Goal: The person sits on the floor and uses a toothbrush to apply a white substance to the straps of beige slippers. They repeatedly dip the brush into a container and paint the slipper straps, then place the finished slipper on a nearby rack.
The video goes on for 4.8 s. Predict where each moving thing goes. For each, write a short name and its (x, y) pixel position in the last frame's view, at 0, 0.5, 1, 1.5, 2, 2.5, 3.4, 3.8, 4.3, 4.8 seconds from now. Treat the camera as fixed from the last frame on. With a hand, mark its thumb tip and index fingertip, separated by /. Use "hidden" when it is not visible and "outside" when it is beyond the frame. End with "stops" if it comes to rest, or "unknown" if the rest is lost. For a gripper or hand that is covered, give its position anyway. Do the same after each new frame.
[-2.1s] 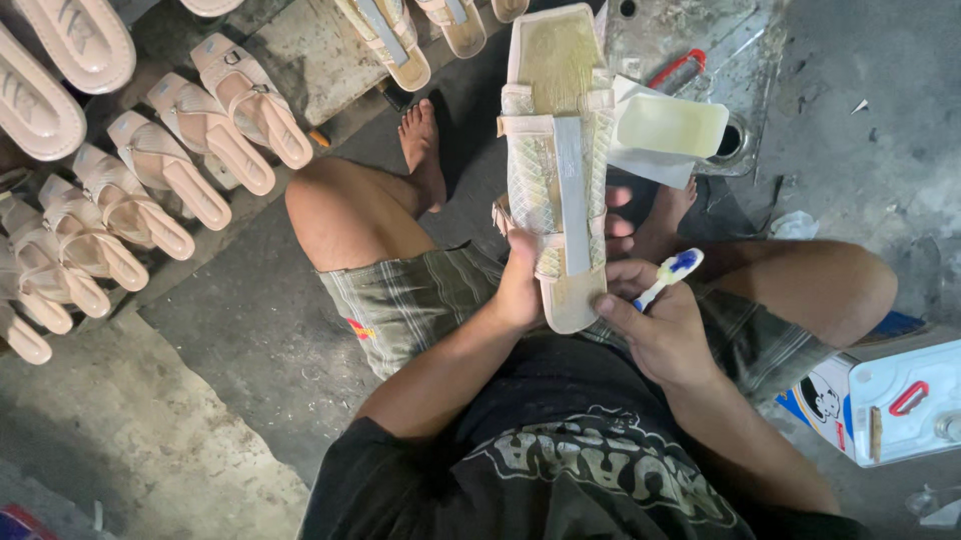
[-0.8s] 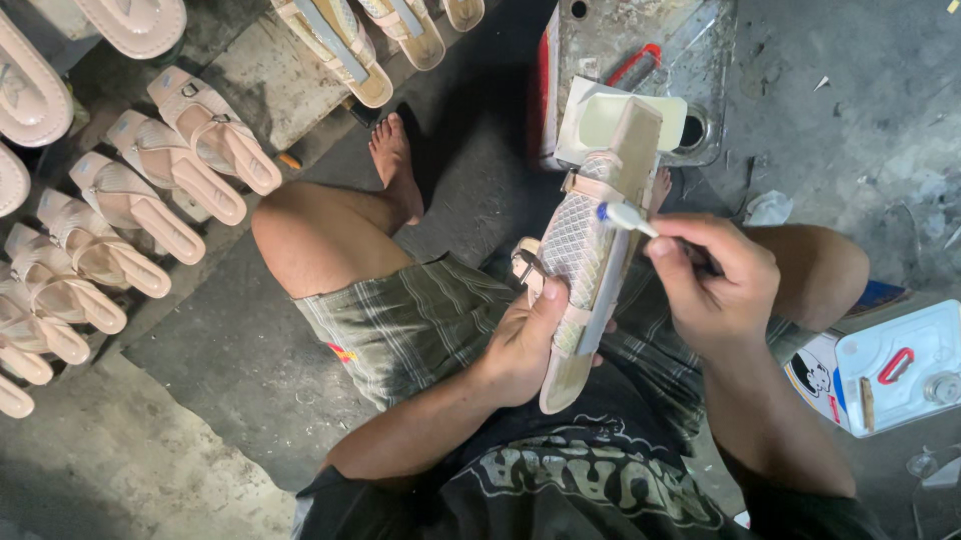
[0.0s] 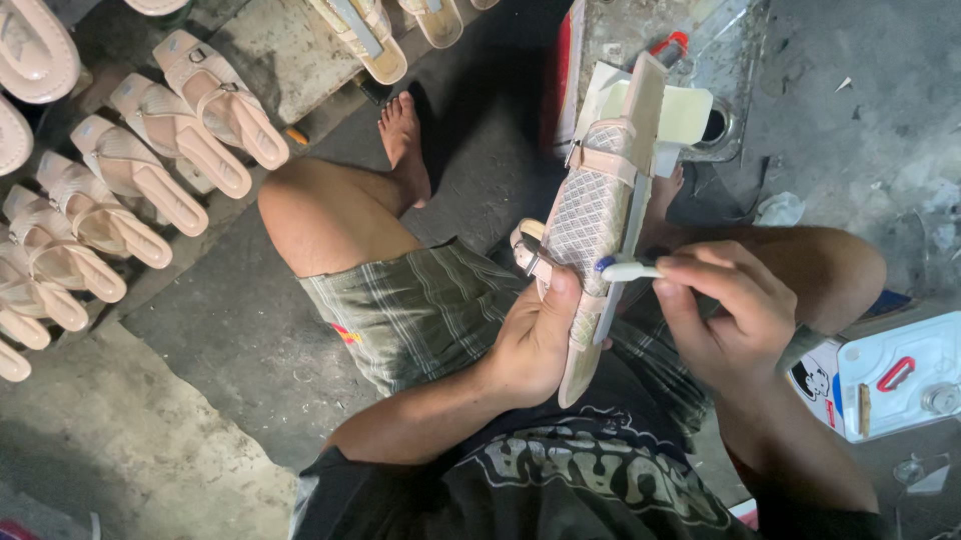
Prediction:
white and blue toothbrush: (653, 272) (628, 312) (640, 299) (676, 216) (693, 129) (681, 234) (657, 310) (648, 301) (645, 340) (721, 292)
beige buckled mesh slipper: (604, 228) (578, 212) (581, 212) (607, 243) (547, 217) (549, 202) (555, 202) (564, 210) (550, 200) (610, 211)
left hand: (558, 278)/(611, 292) (538, 268)/(598, 283) (550, 275)/(603, 285) (536, 262)/(618, 275) (516, 219)/(566, 217) (535, 236)/(585, 238) (554, 259)/(593, 263) (558, 256)/(601, 268) (537, 237)/(589, 243) (609, 296)/(578, 259)
right hand: (661, 269)/(673, 262) (639, 301)/(648, 299) (651, 294)/(660, 287) (686, 224)/(694, 208) (703, 134)/(701, 129) (687, 241)/(682, 223) (666, 306)/(666, 294) (656, 299)/(663, 289) (653, 336)/(662, 324) (659, 248)/(693, 255)

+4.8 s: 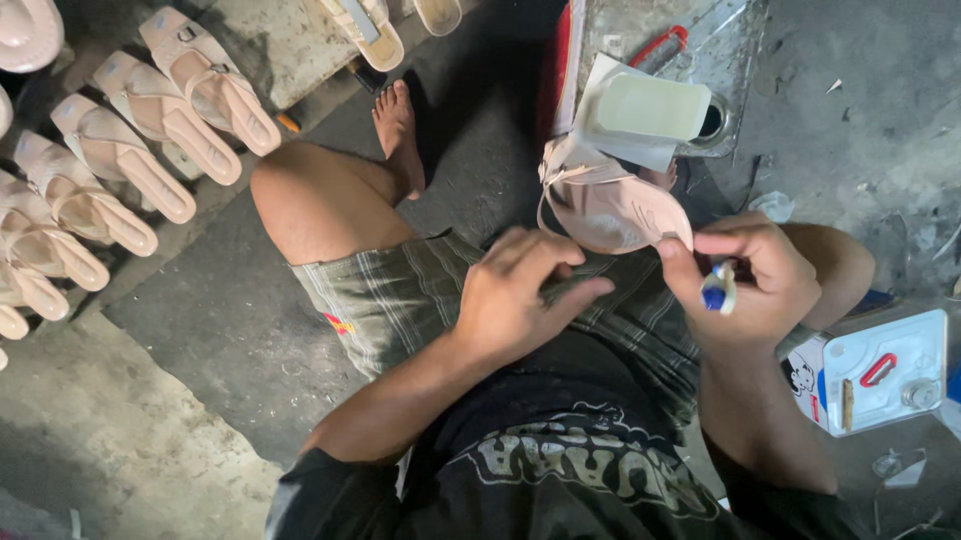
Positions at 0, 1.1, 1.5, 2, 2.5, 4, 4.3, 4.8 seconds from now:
white and blue toothbrush: (724, 285) (667, 244) (641, 294) (651, 305) (692, 239) (689, 253) (697, 207) (683, 126)
beige buckled mesh slipper: (613, 202) (575, 216) (592, 231) (608, 253) (613, 314) (609, 327) (606, 323) (585, 285)
left hand: (610, 289)/(579, 251) (574, 257)/(564, 249) (594, 292)/(591, 278) (607, 292)/(595, 227) (614, 324)/(625, 227) (604, 290)/(613, 184) (596, 281)/(609, 191) (553, 244)/(573, 216)
right hand: (662, 241)/(696, 247) (673, 258)/(668, 238) (644, 302)/(645, 282) (656, 310)/(661, 294) (692, 247)/(700, 228) (704, 240)/(713, 231) (712, 212)/(717, 192) (694, 135)/(688, 123)

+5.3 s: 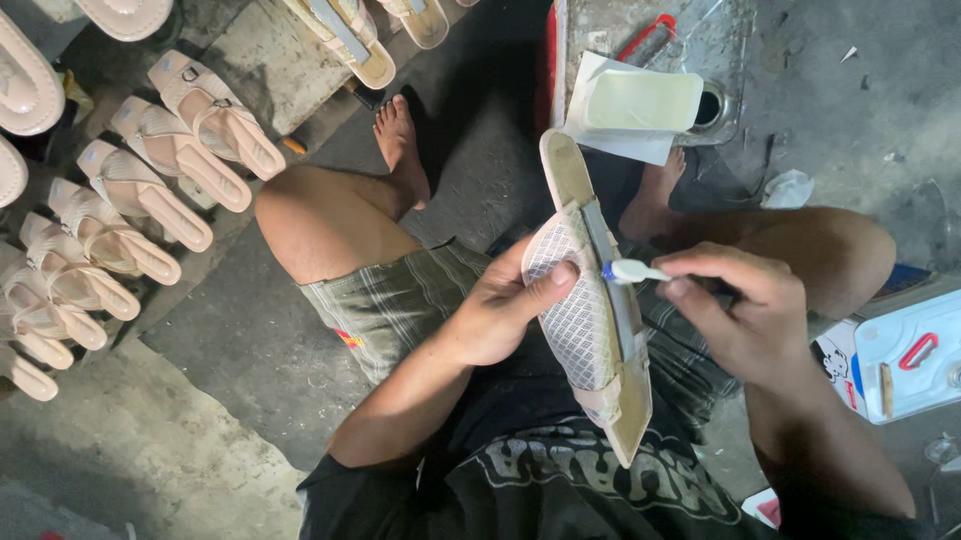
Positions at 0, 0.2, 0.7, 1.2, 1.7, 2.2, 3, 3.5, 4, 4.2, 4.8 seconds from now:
white and blue toothbrush: (664, 276) (658, 268) (663, 284) (708, 264) (705, 125) (659, 308) (672, 346) (675, 368) (695, 215) (747, 173) (880, 162)
beige buckled mesh slipper: (592, 297) (599, 307) (600, 323) (589, 294) (575, 275) (585, 279) (571, 257) (560, 252) (589, 256) (587, 232) (698, 233)
left hand: (565, 275)/(589, 237) (577, 288)/(601, 241) (580, 296)/(605, 247) (543, 251)/(575, 224) (556, 271)/(571, 248) (578, 303)/(591, 254) (568, 274)/(579, 231) (551, 262)/(567, 235) (542, 260)/(554, 213) (582, 304)/(524, 189) (594, 280)/(672, 182)
right hand: (671, 281)/(664, 265) (665, 274)/(664, 258) (672, 288)/(675, 272) (706, 263)/(711, 247) (721, 131)/(715, 126) (671, 313)/(664, 294) (683, 340)/(689, 326) (685, 356)/(691, 343) (680, 234)/(670, 235) (698, 246)/(672, 188) (729, 270)/(796, 176)

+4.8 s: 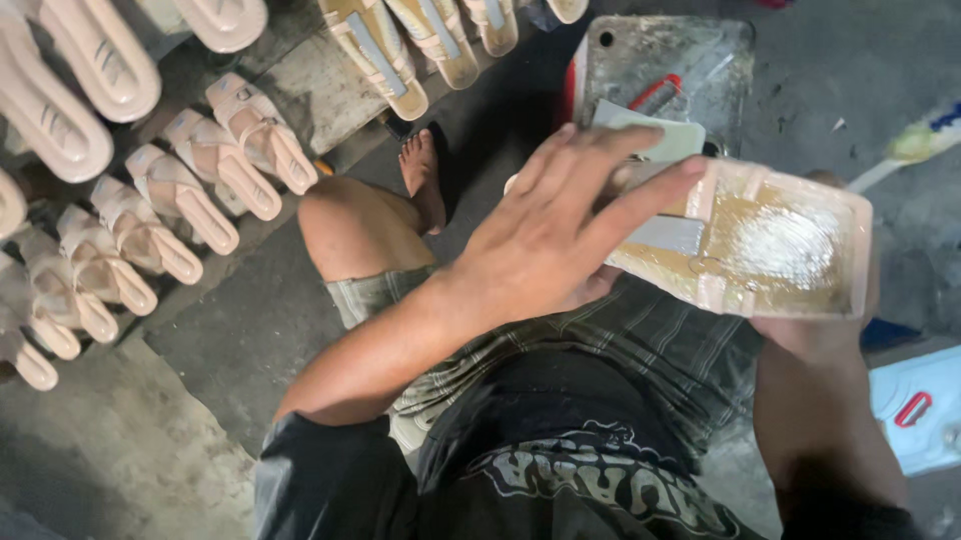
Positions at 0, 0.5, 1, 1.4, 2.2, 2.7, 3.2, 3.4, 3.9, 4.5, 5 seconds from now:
white and blue toothbrush: (863, 183) (725, 238) (665, 249) (688, 242) (676, 253) (663, 289) (684, 313) (697, 242) (706, 168) (646, 310) (652, 319)
beige buckled mesh slipper: (706, 237) (273, 158) (270, 107) (274, 100) (315, 72) stops
beige buckled mesh slipper: (263, 132) (263, 132) (263, 132) (263, 132) (227, 174) (602, 177) (584, 272) (564, 282) (554, 242) (587, 233) (590, 241)
left hand: (611, 273)/(695, 168) (333, 193)/(217, 160) (311, 98)/(228, 121) (318, 98)/(238, 119) (235, 208)/(237, 209) (507, 333)/(448, 273) (512, 221)/(561, 145) (518, 217)/(544, 172) (575, 290)/(524, 190) (606, 314)/(591, 291) (615, 321)/(602, 292)
right hand: (732, 275)/(792, 194) (723, 248)/(709, 243) (623, 259)/(644, 253) (667, 239)/(659, 250) (641, 253)/(646, 248) (591, 295)/(624, 297) (640, 355)/(663, 340) (693, 251)/(715, 241) (715, 174)/(710, 160) (651, 321)/(650, 300) (654, 328)/(660, 311)

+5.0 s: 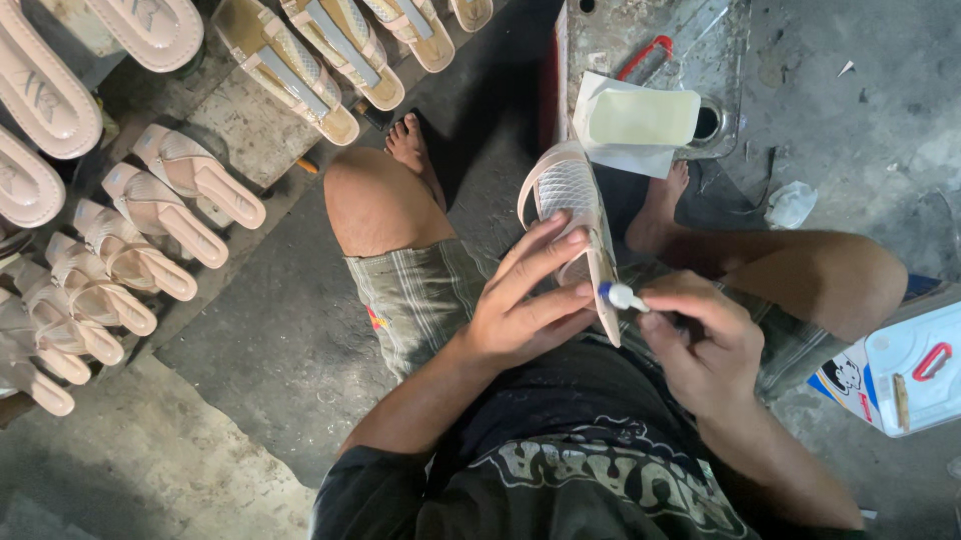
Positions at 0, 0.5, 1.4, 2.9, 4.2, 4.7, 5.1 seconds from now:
white and blue toothbrush: (643, 306) (659, 299) (654, 306) (661, 129) (655, 273) (646, 322) (649, 307)
beige buckled mesh slipper: (574, 233) (598, 259) (589, 303) (555, 311) (597, 335) (592, 333) (592, 343)
left hand: (605, 312)/(587, 287) (618, 335)/(596, 284) (610, 368)/(568, 253) (502, 236)/(567, 240) (581, 316)/(591, 235) (562, 302)/(574, 226) (569, 316)/(586, 237)
right hand: (646, 314)/(649, 298) (654, 306)/(662, 291) (655, 309)/(666, 295) (671, 135)/(663, 124) (662, 274)/(669, 265) (655, 311)/(660, 303) (662, 294)/(662, 281)

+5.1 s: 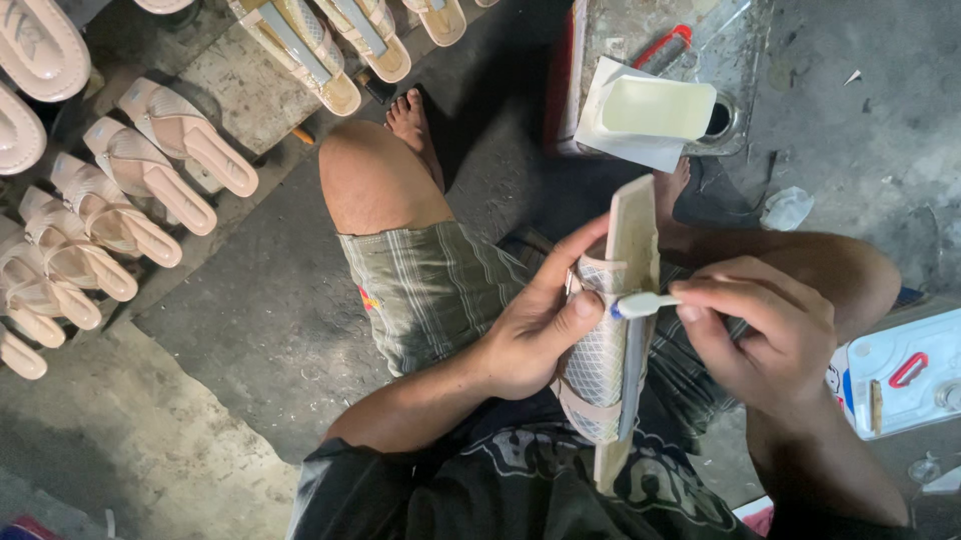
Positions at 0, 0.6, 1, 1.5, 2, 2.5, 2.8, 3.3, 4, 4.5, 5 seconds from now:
white and blue toothbrush: (670, 300) (670, 259) (709, 316) (659, 289) (698, 126) (695, 229) (698, 204) (658, 265) (644, 318) (666, 277) (646, 310)
beige buckled mesh slipper: (613, 333) (602, 320) (575, 214) (581, 166) (551, 203) (595, 213) (617, 238) (606, 209) (588, 187) (591, 192) (569, 185)
left hand: (590, 303)/(610, 222) (558, 242)/(601, 194) (489, 191)/(509, 127) (529, 221)/(611, 206) (510, 213)/(577, 229) (547, 240)/(601, 255) (574, 274)/(619, 303) (569, 263)/(617, 276) (556, 251)/(606, 217) (564, 259)/(599, 213) (550, 247)/(587, 200)
right hand: (684, 287)/(687, 274) (679, 273)/(682, 254) (651, 331)/(637, 304) (623, 289)/(620, 269) (706, 133)/(703, 122) (705, 233)/(705, 216) (701, 213)/(709, 198) (667, 265)/(677, 257) (655, 303)/(660, 301) (677, 272)/(685, 269) (664, 307)/(664, 301)

